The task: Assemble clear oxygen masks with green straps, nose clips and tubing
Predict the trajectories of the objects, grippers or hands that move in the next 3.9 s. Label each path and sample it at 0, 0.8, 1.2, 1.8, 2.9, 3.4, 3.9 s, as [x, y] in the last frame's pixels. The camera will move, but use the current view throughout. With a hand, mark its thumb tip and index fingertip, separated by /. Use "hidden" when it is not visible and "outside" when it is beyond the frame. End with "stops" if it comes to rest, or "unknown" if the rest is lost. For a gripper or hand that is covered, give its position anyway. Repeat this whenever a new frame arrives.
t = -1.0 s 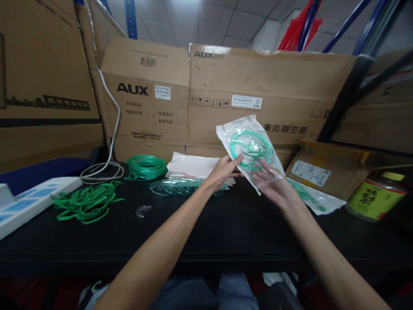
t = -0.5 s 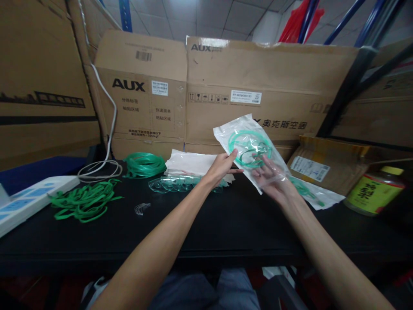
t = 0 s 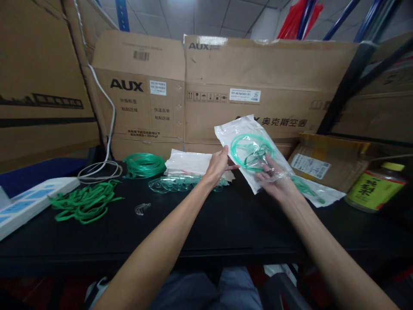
white and clear packaging pouch: [250, 151] [238, 149] [211, 137] [220, 161] [201, 156] [202, 164] [199, 164]
coiled green oxygen tubing: [250, 152] [250, 158] [256, 163] [262, 178] [265, 177] [269, 177] [270, 175]
clear oxygen mask with green strap: [258, 160] [260, 163] [265, 162] [269, 175] [275, 172] [279, 173] [279, 171]
left hand: [229, 145]/[237, 151] [220, 140]/[223, 150] [198, 136]/[204, 143] [189, 132]/[178, 129] [178, 146]/[174, 143] [201, 166]/[199, 162] [208, 167]/[204, 161]
right hand: [264, 153]/[268, 161] [258, 157]/[268, 166] [268, 156]/[277, 165] [272, 161]/[269, 159] [271, 159]/[266, 157] [273, 157]/[267, 156] [273, 156]/[265, 155]

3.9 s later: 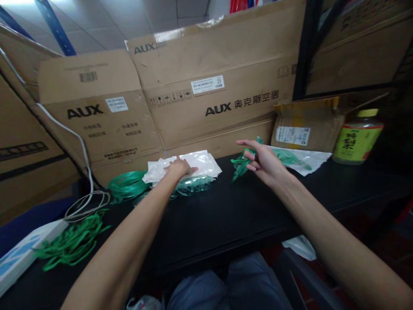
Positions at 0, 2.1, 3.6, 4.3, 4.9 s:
coiled green oxygen tubing: [245, 161] [207, 227] [207, 227] [207, 227] [206, 215]
clear oxygen mask with green strap: [250, 156] [180, 227] [180, 227] [180, 227] [186, 226]
left hand: [194, 167]/[190, 162] [169, 203]/[165, 217] [175, 208]/[176, 209] [175, 210]/[177, 205] [180, 240]/[197, 227]

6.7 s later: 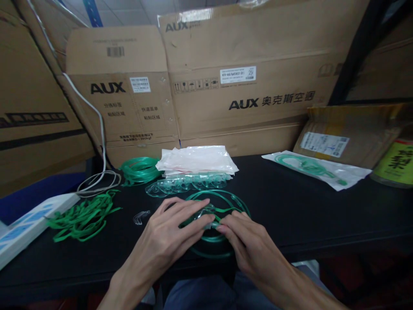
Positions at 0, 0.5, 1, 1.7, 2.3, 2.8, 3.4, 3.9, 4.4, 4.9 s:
coiled green oxygen tubing: [216, 219] [213, 222] [224, 230] [272, 205] [250, 211] [247, 214] [254, 213] [255, 213] [256, 211] [262, 209]
clear oxygen mask with green strap: [203, 216] [180, 208] [170, 205] [177, 209] [173, 214] stops
left hand: [202, 227]/[214, 219] [183, 214]/[187, 198] [182, 204]/[178, 192] [201, 208]/[197, 187] [237, 233]/[251, 220] [230, 232]/[244, 233] [212, 203]/[227, 208] [232, 198]/[229, 200] [235, 198]/[232, 191] [249, 183]/[247, 190]
right hand: [221, 228]/[218, 240] [218, 229]/[216, 234] [250, 266]/[233, 239] [279, 227]/[264, 208] [265, 233]/[251, 218] [274, 214]/[281, 220] [278, 205]/[279, 205] [273, 206]/[270, 208] [271, 201]/[270, 196] [275, 197]/[274, 198]

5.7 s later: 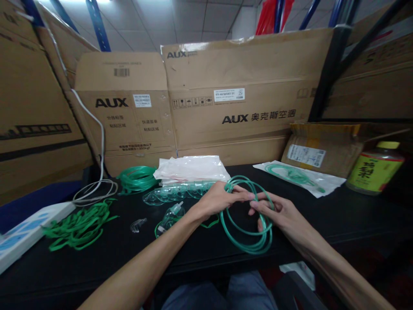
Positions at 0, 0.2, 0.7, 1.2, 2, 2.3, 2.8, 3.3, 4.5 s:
coiled green oxygen tubing: [247, 214] [248, 214] [250, 214] [240, 193] [135, 168] [136, 173] [139, 172] stops
clear oxygen mask with green strap: [170, 220] [170, 220] [170, 220] [170, 220] [170, 220] [170, 220] [170, 220] [170, 220] [199, 184]
left hand: [255, 193]/[252, 199] [253, 191]/[247, 200] [251, 188]/[244, 200] [232, 165]/[228, 179] [127, 159]/[122, 158] [129, 167]/[122, 165] [136, 163]/[128, 162] [180, 194]/[174, 190] [203, 200]/[201, 176]
right hand: [250, 201]/[250, 203] [248, 205]/[249, 204] [253, 199]/[255, 209] [265, 192]/[252, 189] [263, 192]/[249, 195] [261, 194]/[248, 198] [257, 196]/[249, 201] [246, 208]/[244, 221] [211, 177]/[209, 180]

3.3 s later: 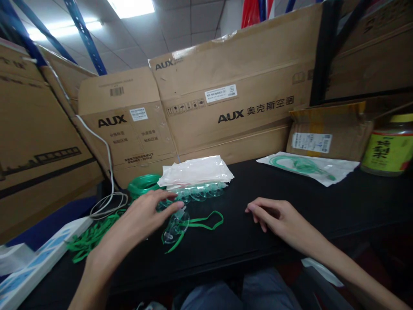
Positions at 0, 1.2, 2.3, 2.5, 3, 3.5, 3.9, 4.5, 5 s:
clear oxygen mask with green strap: [175, 226] [198, 187] [201, 193] [200, 192] [200, 189] [201, 195] [202, 194] [207, 195] [208, 196]
small metal nose clip: [168, 236] hidden [197, 189] [196, 191] [195, 189] [196, 194] [200, 190] [202, 188] [202, 186]
left hand: [180, 200]/[176, 195] [203, 203]/[199, 179] [190, 184]/[193, 196] [194, 188]/[197, 190] [193, 188]/[199, 188] [198, 194]/[202, 192] [200, 193]/[196, 190] [204, 193]/[205, 196] [203, 194]/[204, 196]
right hand: [247, 207]/[248, 219] [206, 180]/[206, 182] [199, 203]/[194, 185] [198, 196]/[193, 182] [198, 194]/[194, 180] [200, 196]/[195, 188] [203, 191]/[198, 189] [205, 188]/[199, 184] [205, 189]/[199, 184]

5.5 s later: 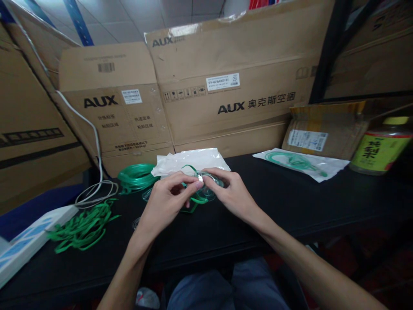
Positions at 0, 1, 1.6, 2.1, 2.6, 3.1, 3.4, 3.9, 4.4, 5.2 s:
clear oxygen mask with green strap: [205, 188] [195, 179] [194, 179] [197, 179] [198, 178] [202, 179] [202, 180] [199, 180] [202, 174] [202, 181]
small metal nose clip: [200, 178] hidden hidden hidden hidden hidden [143, 220] hidden hidden hidden
left hand: [202, 184]/[201, 186] [193, 186]/[194, 169] [193, 186]/[193, 171] [194, 187]/[194, 170] [187, 191]/[180, 181] [156, 220]/[157, 203] [148, 228]/[151, 211] [161, 214]/[162, 204] [202, 184]/[199, 183] [198, 188]/[197, 193]
right hand: [203, 178]/[196, 175] [197, 185]/[194, 171] [199, 188]/[196, 171] [199, 182]/[199, 172] [202, 179]/[203, 171] [202, 179]/[203, 172] [200, 181]/[201, 174] [198, 183]/[199, 174] [202, 175]/[204, 171] [196, 195]/[194, 165]

